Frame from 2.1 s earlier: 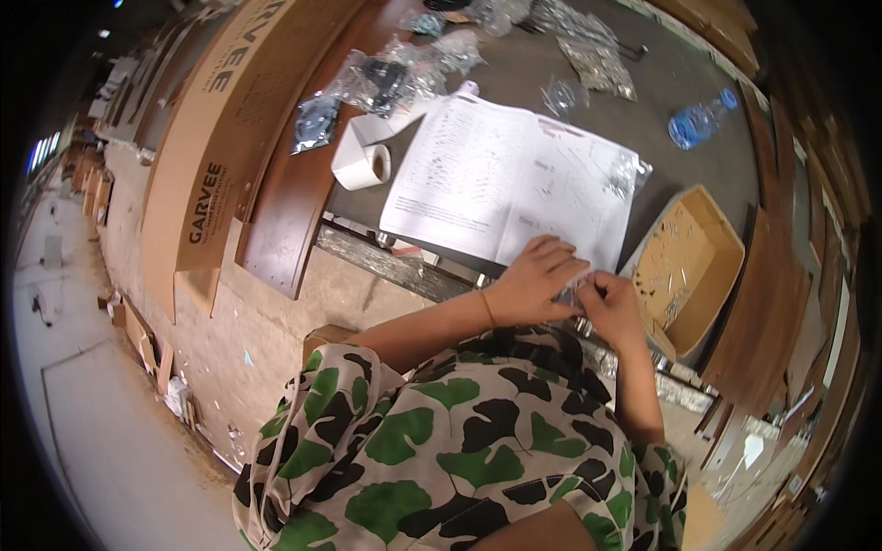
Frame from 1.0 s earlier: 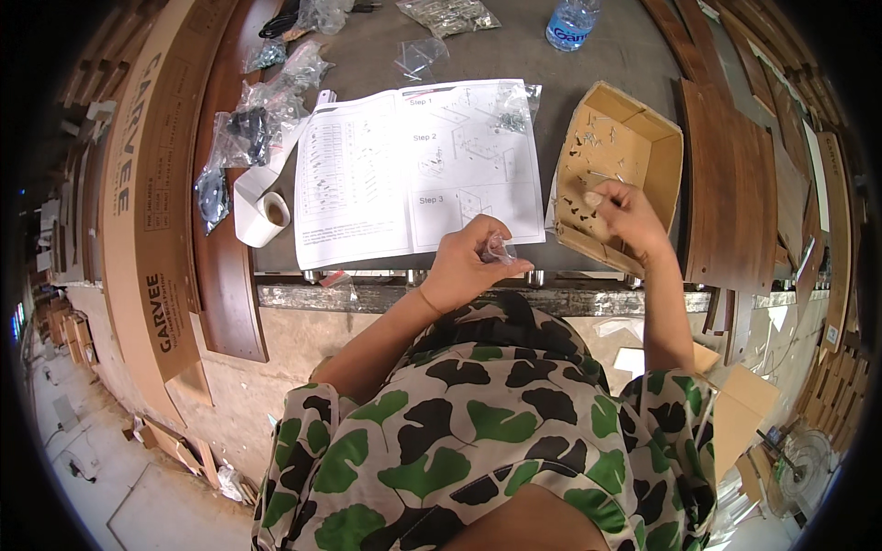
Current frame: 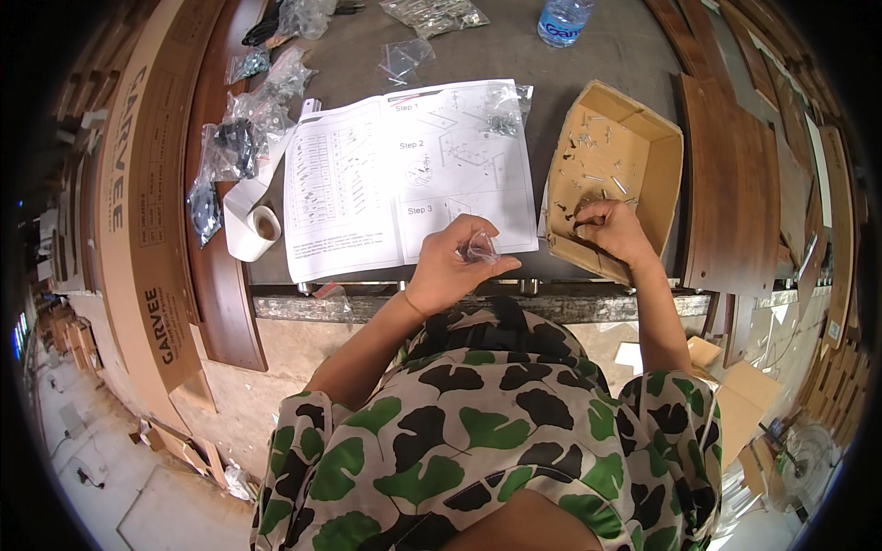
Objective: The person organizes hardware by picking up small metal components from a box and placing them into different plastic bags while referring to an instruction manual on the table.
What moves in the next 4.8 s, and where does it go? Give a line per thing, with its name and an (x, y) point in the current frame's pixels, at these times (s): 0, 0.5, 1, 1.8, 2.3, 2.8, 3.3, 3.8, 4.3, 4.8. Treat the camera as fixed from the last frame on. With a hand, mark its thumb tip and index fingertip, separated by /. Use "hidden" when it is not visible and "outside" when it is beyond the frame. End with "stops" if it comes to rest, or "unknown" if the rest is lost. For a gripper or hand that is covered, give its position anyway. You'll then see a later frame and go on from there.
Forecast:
small clear zip bag: (477, 249) (473, 247) (476, 246) (468, 246) (474, 245) (461, 242) (459, 240) (475, 231) (490, 229) (501, 237)
bunch of small black screws: (572, 216) (574, 208) (571, 214) (566, 208) (576, 147) (587, 148) (579, 142) (581, 154) (539, 200) (502, 226)
left hand: (510, 265)/(491, 238) (506, 263)/(487, 235) (507, 262)/(484, 235) (499, 260)/(480, 235) (503, 259)/(486, 234) (491, 252)/(473, 231) (491, 250)/(472, 230) (509, 245)/(489, 220) (520, 246)/(500, 217) (518, 248)/(505, 227)
right hand: (584, 231)/(580, 221) (592, 203)/(588, 211) (581, 215)/(586, 210) (568, 214)/(569, 202) (579, 160)/(576, 161) (588, 154)/(586, 151) (584, 145)/(583, 150) (574, 150)/(574, 154) (567, 168)/(544, 182) (538, 198)/(517, 199)

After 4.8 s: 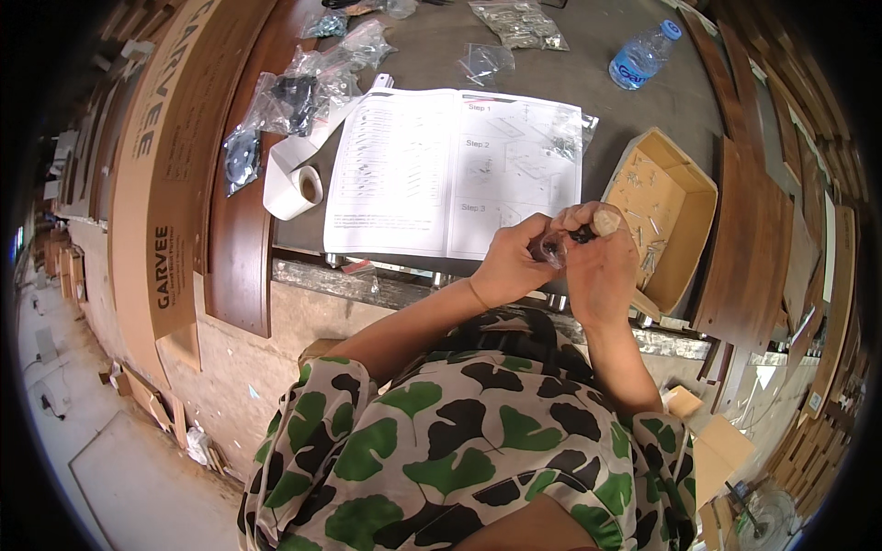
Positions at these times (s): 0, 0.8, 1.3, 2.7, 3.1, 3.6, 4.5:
small clear zip bag: (550, 249) (547, 247) (551, 246) (534, 228) (539, 233) (543, 256) (553, 261)
bunch of small black screws: (582, 234) (548, 244) (551, 239) (521, 231) (524, 235) (541, 256) hidden
left hand: (564, 262)/(556, 241) (574, 272)/(568, 219) (580, 269)/(564, 219) (547, 257)/(552, 222) (543, 256)/(553, 223) (546, 253)/(557, 224) (546, 254)/(540, 249)
right hand: (604, 219)/(588, 215) (598, 250)/(566, 224) (557, 278)/(568, 258) (569, 246)/(557, 230) (575, 245)/(560, 230) (573, 247)/(564, 233) (577, 263)/(569, 251)

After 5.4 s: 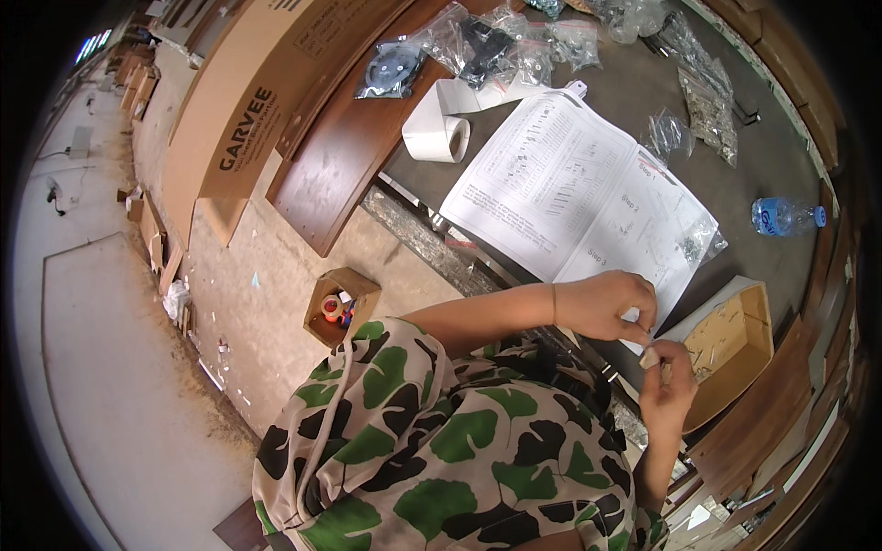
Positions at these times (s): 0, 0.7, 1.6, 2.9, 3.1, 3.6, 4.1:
small clear zip bag: (642, 350) (628, 349) (618, 355) (616, 310) (617, 306) (627, 294) (629, 296)
bunch of small black screws: hidden (615, 352) hidden hidden hidden (620, 296) (621, 295)
left hand: (640, 339)/(637, 326) (638, 326)/(634, 321) (610, 340)/(611, 342) (612, 311)/(622, 302) (609, 309)/(626, 299) (594, 266)/(597, 259) (512, 193)/(510, 169)
right hand: (653, 357)/(658, 349) (647, 352)/(649, 350) (613, 364)/(620, 356) (622, 317)/(624, 315) (621, 311)/(622, 312) (637, 311)/(642, 307) (632, 345)/(650, 322)

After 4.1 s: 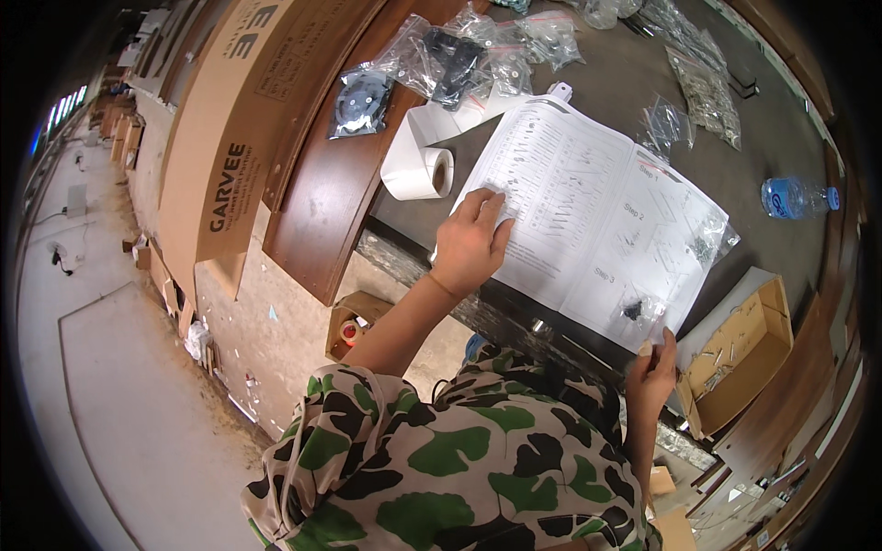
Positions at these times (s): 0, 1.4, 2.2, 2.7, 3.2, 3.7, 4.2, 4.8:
small clear zip bag: (666, 127) (666, 127) (669, 122) (650, 134) (639, 341) (659, 365) (650, 361) (661, 346)
left hand: (509, 220)/(504, 195) (698, 245)/(700, 206) (669, 133)/(662, 120) (633, 141)/(637, 146) (632, 324)/(635, 328) (650, 377)/(663, 358) (647, 357)/(653, 346) (651, 349)/(661, 334)
right hand: (650, 355)/(666, 330) (631, 367)/(640, 354) (709, 369)/(713, 359) (697, 349)/(698, 338) (661, 342)/(659, 330) (667, 366)/(666, 354) (659, 364)/(664, 348) (666, 349)/(673, 336)

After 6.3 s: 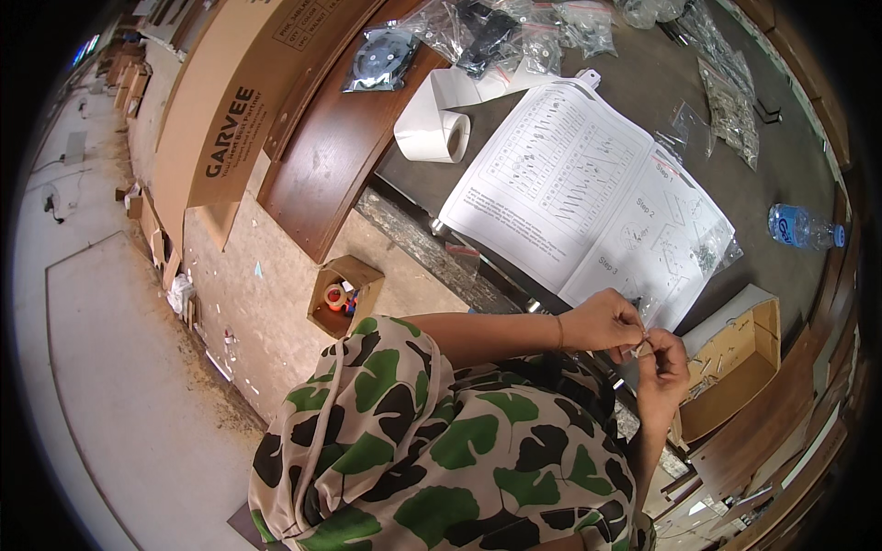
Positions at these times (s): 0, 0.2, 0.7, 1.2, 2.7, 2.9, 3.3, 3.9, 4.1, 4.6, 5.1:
small clear zip bag: (637, 349) (636, 351) (636, 349) (636, 341) (652, 337) (656, 344) (661, 348) (660, 340) (659, 338) (654, 343) (646, 362)
left hand: (640, 337)/(640, 342) (641, 338)/(639, 343) (644, 336)/(640, 340) (642, 330)/(640, 336) (639, 335)/(634, 329) (645, 342)/(638, 334) (641, 353)/(677, 317) (648, 344)/(665, 313) (643, 344)/(660, 317) (643, 344)/(646, 329) (635, 359)/(637, 346)
right hand: (645, 346)/(650, 337) (646, 348)/(652, 336) (636, 346)/(644, 333) (641, 341)/(649, 329) (660, 341)/(666, 336) (653, 338)/(660, 322) (657, 339)/(658, 328) (645, 333)/(654, 340) (645, 330)/(654, 336) (643, 346)/(655, 348) (635, 355)/(652, 355)

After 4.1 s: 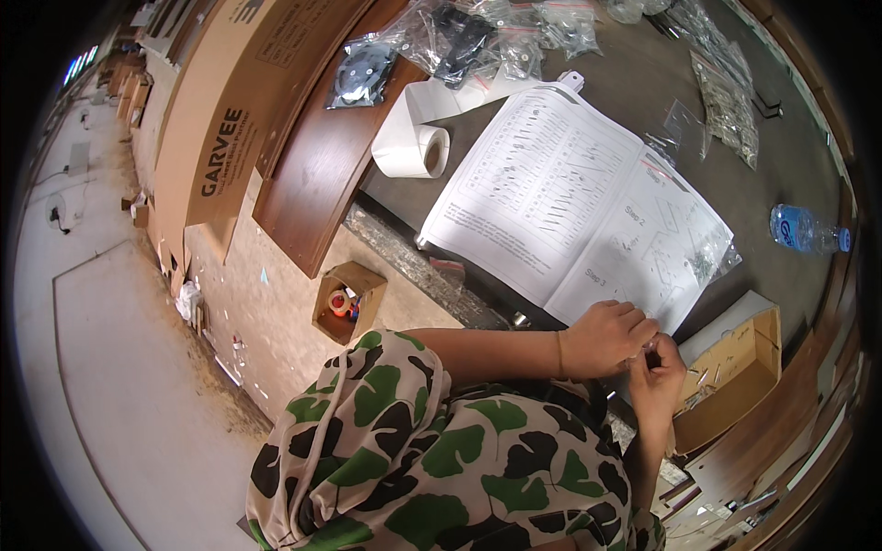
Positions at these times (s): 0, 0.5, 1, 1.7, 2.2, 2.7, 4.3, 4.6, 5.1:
small clear zip bag: (649, 351) (643, 356) (635, 375) (642, 365) (639, 371) (609, 396) (667, 240) (662, 243) (644, 232)
left hand: (632, 357)/(650, 329) (632, 357)/(634, 343) (623, 372)/(625, 359) (623, 377)/(627, 362) (622, 380)/(628, 363) (597, 399)/(605, 381) (671, 263)/(660, 246) (668, 259)/(655, 244) (659, 244)/(643, 233)
right hand: (634, 343)/(644, 348) (632, 359)/(645, 361) (624, 368)/(641, 368) (620, 365)/(636, 326) (618, 365)/(639, 335) (596, 391)/(616, 379) (646, 416)/(653, 407) (674, 431)/(679, 423) (732, 425)/(735, 419)

